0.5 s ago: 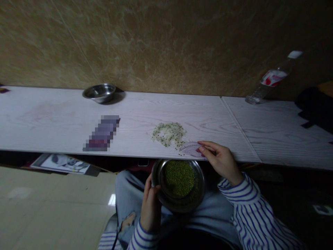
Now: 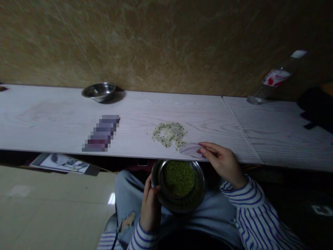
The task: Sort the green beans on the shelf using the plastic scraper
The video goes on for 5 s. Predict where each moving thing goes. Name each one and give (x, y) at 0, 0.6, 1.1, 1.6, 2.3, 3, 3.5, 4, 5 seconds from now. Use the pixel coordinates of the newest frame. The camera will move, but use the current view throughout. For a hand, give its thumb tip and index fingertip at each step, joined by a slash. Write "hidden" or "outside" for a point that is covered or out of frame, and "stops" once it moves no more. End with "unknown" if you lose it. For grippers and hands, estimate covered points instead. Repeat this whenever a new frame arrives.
clear plastic scraper: (191, 149) (189, 136) (191, 141) (196, 146) (193, 148) (189, 147) (186, 150) (187, 148) (190, 146)
right hand: (200, 149)/(196, 145) (195, 135)/(193, 132) (196, 139)/(194, 136) (202, 144)/(200, 140) (200, 146)/(197, 143) (196, 145)/(193, 142) (195, 149)/(191, 145) (196, 147)/(192, 143) (197, 145)/(194, 142)

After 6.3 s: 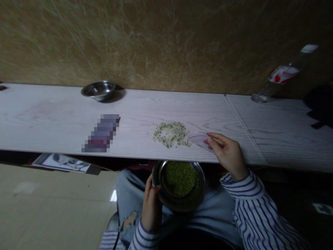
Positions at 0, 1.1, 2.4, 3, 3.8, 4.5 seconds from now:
clear plastic scraper: (200, 140) (194, 148) (197, 152) (196, 148) stops
right hand: (206, 138)/(204, 134) (201, 146)/(198, 142) (205, 150)/(202, 145) (204, 147)/(201, 143) (203, 146)/(201, 143) (201, 147)/(198, 144)

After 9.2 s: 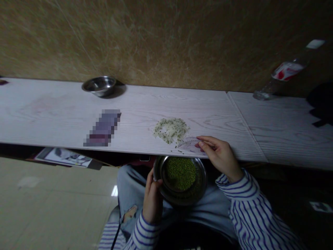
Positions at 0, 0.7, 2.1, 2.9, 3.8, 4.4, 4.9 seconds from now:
steel bowl of green beans: (181, 180) (179, 179) (179, 179) (176, 179) (180, 184) (182, 188) (176, 180)
clear plastic scraper: (189, 144) (189, 141) (185, 140) (179, 144) (200, 142) (200, 128) (203, 129)
right hand: (197, 141)/(194, 139) (196, 140)/(193, 136) (193, 137)/(189, 134) (187, 140)/(183, 138) (210, 141)/(207, 136) (210, 129)/(208, 124) (213, 128)/(211, 123)

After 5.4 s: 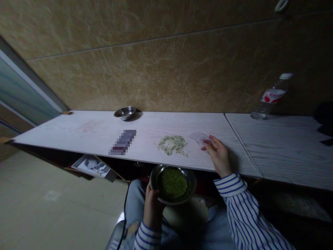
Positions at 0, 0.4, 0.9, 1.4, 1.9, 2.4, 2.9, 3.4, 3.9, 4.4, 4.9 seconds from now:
steel bowl of green beans: (173, 184) (179, 183) (178, 185) (178, 186) (178, 186) (177, 184) (179, 184) stops
clear plastic scraper: (199, 139) (198, 140) (196, 143) (194, 152) (183, 148) (179, 142) (180, 135) (187, 130) (183, 134) (183, 137) (182, 140)
left hand: (159, 188)/(156, 176) (165, 184)/(162, 172) (163, 186)/(161, 175) (162, 187)/(160, 175) (161, 186)/(159, 176) (160, 183)/(158, 175) (161, 183)/(160, 174) (163, 183)/(160, 172) (164, 182)/(159, 171) (163, 182)/(161, 172) (162, 184)/(160, 175)
right hand: (204, 143)/(207, 136) (203, 143)/(206, 136) (200, 146)/(202, 139) (200, 153)/(199, 147) (188, 147)/(185, 143) (185, 141)/(181, 137) (185, 136)/(183, 130) (191, 130)/(190, 125) (188, 135)/(186, 130) (187, 138)/(186, 134) (186, 142)/(186, 137)

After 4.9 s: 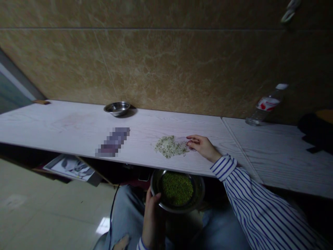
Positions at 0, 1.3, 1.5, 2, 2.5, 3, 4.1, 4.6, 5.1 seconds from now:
clear plastic scraper: (182, 142) (184, 147) (184, 148) (198, 144) (196, 149) (202, 154) (201, 156) stops
left hand: (159, 191)/(156, 179) (161, 193)/(159, 181) (161, 193)/(159, 182) stops
right hand: (186, 144)/(185, 139) (191, 149)/(189, 143) (191, 151)/(188, 145) (203, 145)/(202, 140) (202, 153)/(201, 147) (207, 156)/(206, 150) (208, 159)/(206, 153) stops

